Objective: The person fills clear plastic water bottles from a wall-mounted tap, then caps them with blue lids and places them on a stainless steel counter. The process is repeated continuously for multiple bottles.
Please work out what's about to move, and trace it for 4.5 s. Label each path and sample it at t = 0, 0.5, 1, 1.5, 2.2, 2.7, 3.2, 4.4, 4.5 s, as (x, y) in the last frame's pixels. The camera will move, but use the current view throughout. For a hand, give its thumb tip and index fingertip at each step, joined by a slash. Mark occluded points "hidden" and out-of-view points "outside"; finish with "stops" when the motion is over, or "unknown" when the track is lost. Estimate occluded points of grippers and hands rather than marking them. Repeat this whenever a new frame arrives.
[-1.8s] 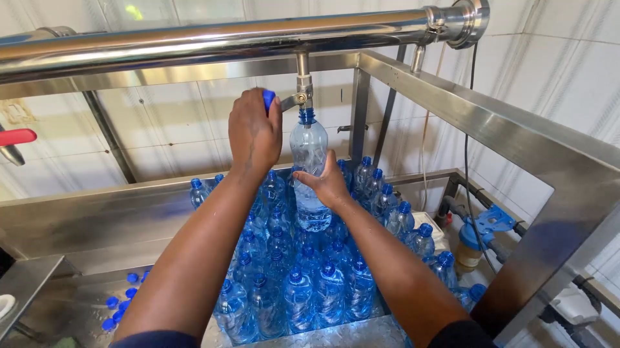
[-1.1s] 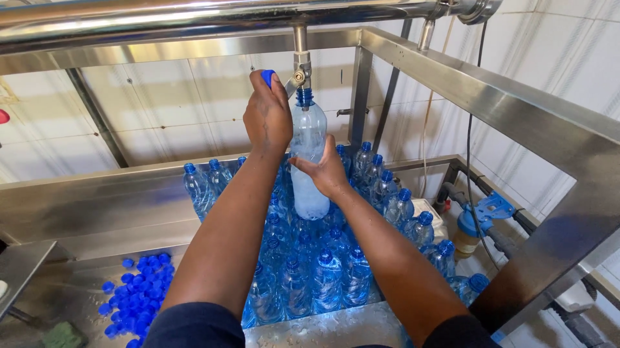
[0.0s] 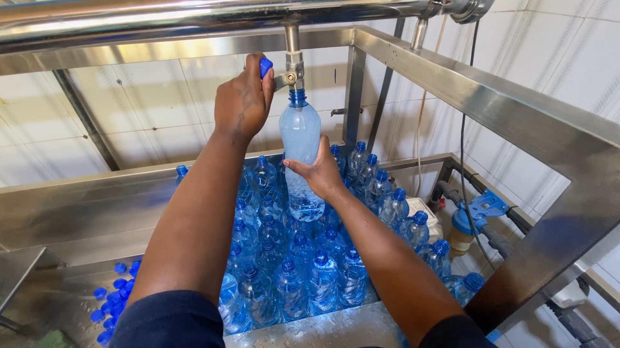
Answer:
clear plastic water bottle: (302, 157) (303, 157) (303, 156) (304, 157) (306, 164) (310, 169) (257, 187) outside outside
blue bottle cap: (265, 67) (266, 65) (267, 67) (269, 66) (270, 70) (273, 66) (178, 152) (28, 311) (31, 316)
left hand: (272, 72)/(264, 62) (274, 72)/(265, 57) (275, 74)/(265, 59) (276, 74)/(267, 59) (274, 73)/(269, 60) (278, 73)/(274, 59) (181, 155)/(178, 141) (17, 309)/(38, 306) (24, 310)/(40, 310)
right hand: (284, 160)/(311, 137) (284, 160)/(311, 135) (286, 159)/(311, 135) (286, 159)/(312, 136) (288, 166)/(314, 143) (292, 173)/(319, 149) (238, 198)/(264, 155) outside/(45, 331) outside/(51, 318)

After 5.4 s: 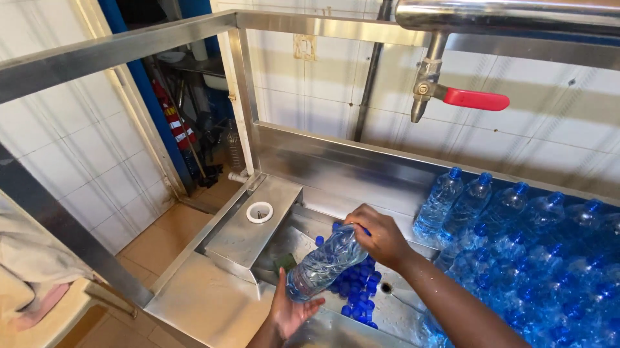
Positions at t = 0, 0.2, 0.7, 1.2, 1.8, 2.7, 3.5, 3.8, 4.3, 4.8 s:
clear plastic water bottle: (325, 263) (333, 245) (310, 238) (313, 206) (272, 176) (249, 163) (254, 157) stops
clear plastic water bottle: hidden hidden hidden hidden hidden hidden (422, 217) (367, 264) (363, 304) (361, 309)
blue bottle cap: (363, 230) (386, 229) (373, 216) (360, 203) (261, 150) (245, 136) (249, 126) stops
left hand: (279, 270)/(314, 276) (294, 253)/(288, 239) (271, 221)/(282, 230) (279, 200)/(285, 192) (286, 194)/(281, 180) (259, 182)/(252, 165) (316, 230)/(307, 206) (381, 294)/(363, 243) (381, 322)/(359, 270) (376, 327)/(377, 295)
right hand: (355, 225)/(344, 224) (390, 215)/(379, 224) (374, 215)/(371, 214) (384, 198)/(382, 222) (261, 167)/(276, 157) (363, 220)/(369, 218) (423, 200)/(428, 199) (375, 238)/(377, 239) (346, 261)/(345, 265) (344, 263)/(342, 269)

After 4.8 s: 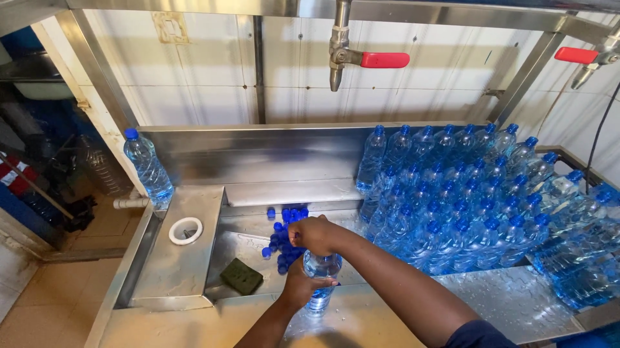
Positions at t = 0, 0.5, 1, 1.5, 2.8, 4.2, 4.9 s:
clear plastic water bottle: (321, 274) (319, 275) (315, 283) (267, 222) (190, 151) (160, 169) (173, 164)
blue bottle cap: hidden hidden hidden (316, 181) (208, 122) (146, 139) (159, 136)
left hand: (338, 282)/(329, 255) (339, 283)/(315, 245) (307, 272)/(298, 251) (229, 228)/(233, 221) (201, 183)/(174, 171) (186, 187)/(160, 184) (275, 223)/(268, 215)
right hand: (293, 241)/(293, 247) (294, 233)/(307, 237) (313, 247)/(305, 240) (323, 182)/(325, 165) (222, 125)/(228, 130) (267, 237)/(265, 229) (369, 135)/(371, 123)

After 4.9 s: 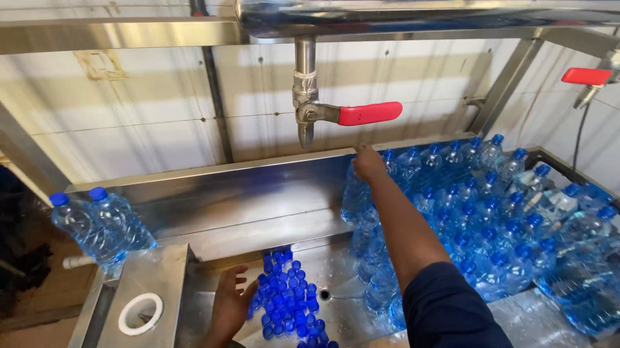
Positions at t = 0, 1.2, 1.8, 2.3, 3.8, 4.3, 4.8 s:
clear plastic water bottle: (356, 189) (287, 319) (311, 326) (326, 342) (332, 345) outside (322, 309)
blue bottle cap: hidden (317, 279) hidden hidden hidden hidden (346, 195)
left hand: (258, 278)/(249, 268) (305, 321)/(282, 279) (331, 338)/(301, 279) outside/(313, 291) outside/(325, 309) outside/(334, 319) (340, 314)/(322, 285)
right hand: (353, 159)/(354, 144) (291, 284)/(287, 275) (309, 246)/(303, 255) (290, 314)/(286, 319) (295, 315)/(297, 318) (309, 310)/(306, 318) (325, 190)/(324, 173)

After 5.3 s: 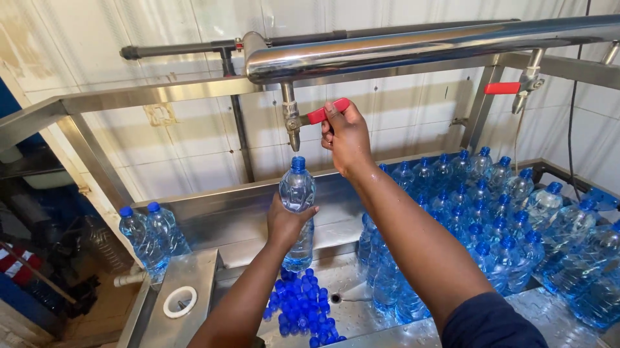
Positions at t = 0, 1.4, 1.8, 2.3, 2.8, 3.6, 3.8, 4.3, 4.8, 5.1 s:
clear plastic water bottle: (297, 214) (296, 258) (288, 302) (281, 285) (272, 297) (302, 328) (301, 326) (301, 325) (302, 329) (306, 328)
blue bottle cap: hidden hidden (280, 263) hidden hidden hidden (294, 294) (289, 265) (287, 269) (286, 272)
red tap lever: (328, 110) (331, 125) stops
left hand: (320, 207)/(289, 193) (316, 255)/(292, 235) (311, 302)/(290, 275) (238, 299)/(240, 295) (211, 302)/(237, 298) (322, 329)/(302, 304) (318, 328)/(297, 305) (322, 335)/(299, 308) (324, 338)/(304, 311) (324, 336)/(306, 309)
right hand: (328, 102)/(326, 107) (297, 186)/(301, 189) (284, 267)/(286, 264) (320, 232)/(320, 242) (323, 253)/(333, 271) (286, 302)/(286, 297) (297, 304)/(279, 288) (284, 278)/(281, 273) (261, 299)/(262, 298) (262, 293)/(263, 294)

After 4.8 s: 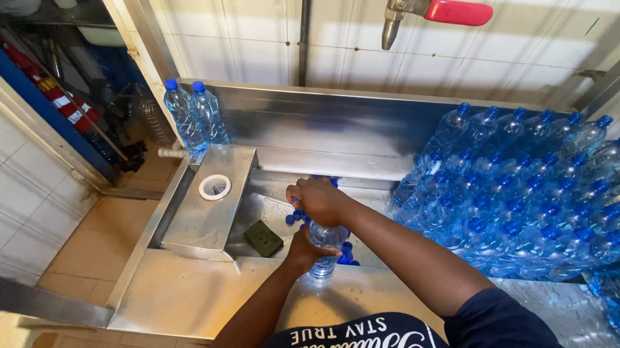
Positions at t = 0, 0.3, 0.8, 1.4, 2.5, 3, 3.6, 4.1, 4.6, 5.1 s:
clear plastic water bottle: (325, 243) (329, 242) (328, 243) (320, 242) (272, 166) (245, 111) (238, 121) (231, 122) stops
blue bottle cap: (334, 190) (331, 192) (327, 195) hidden (320, 121) (238, 69) (229, 92) (222, 91) stops
left hand: (343, 257)/(330, 228) (345, 255)/(333, 227) (339, 260)/(326, 228) (294, 229)/(303, 224) (264, 209)/(254, 210) (254, 166)/(265, 147) (267, 157)/(260, 140) (266, 160)/(260, 147) (312, 215)/(313, 206) (358, 241)/(360, 238)
right hand: (294, 205)/(294, 205) (297, 200)/(297, 201) (312, 199)/(317, 192) (321, 221)/(309, 212) (336, 119)/(329, 133) (245, 83)/(255, 84) (253, 117)/(261, 113) (289, 229)/(288, 220) (463, 207)/(476, 209) (459, 221)/(462, 209)

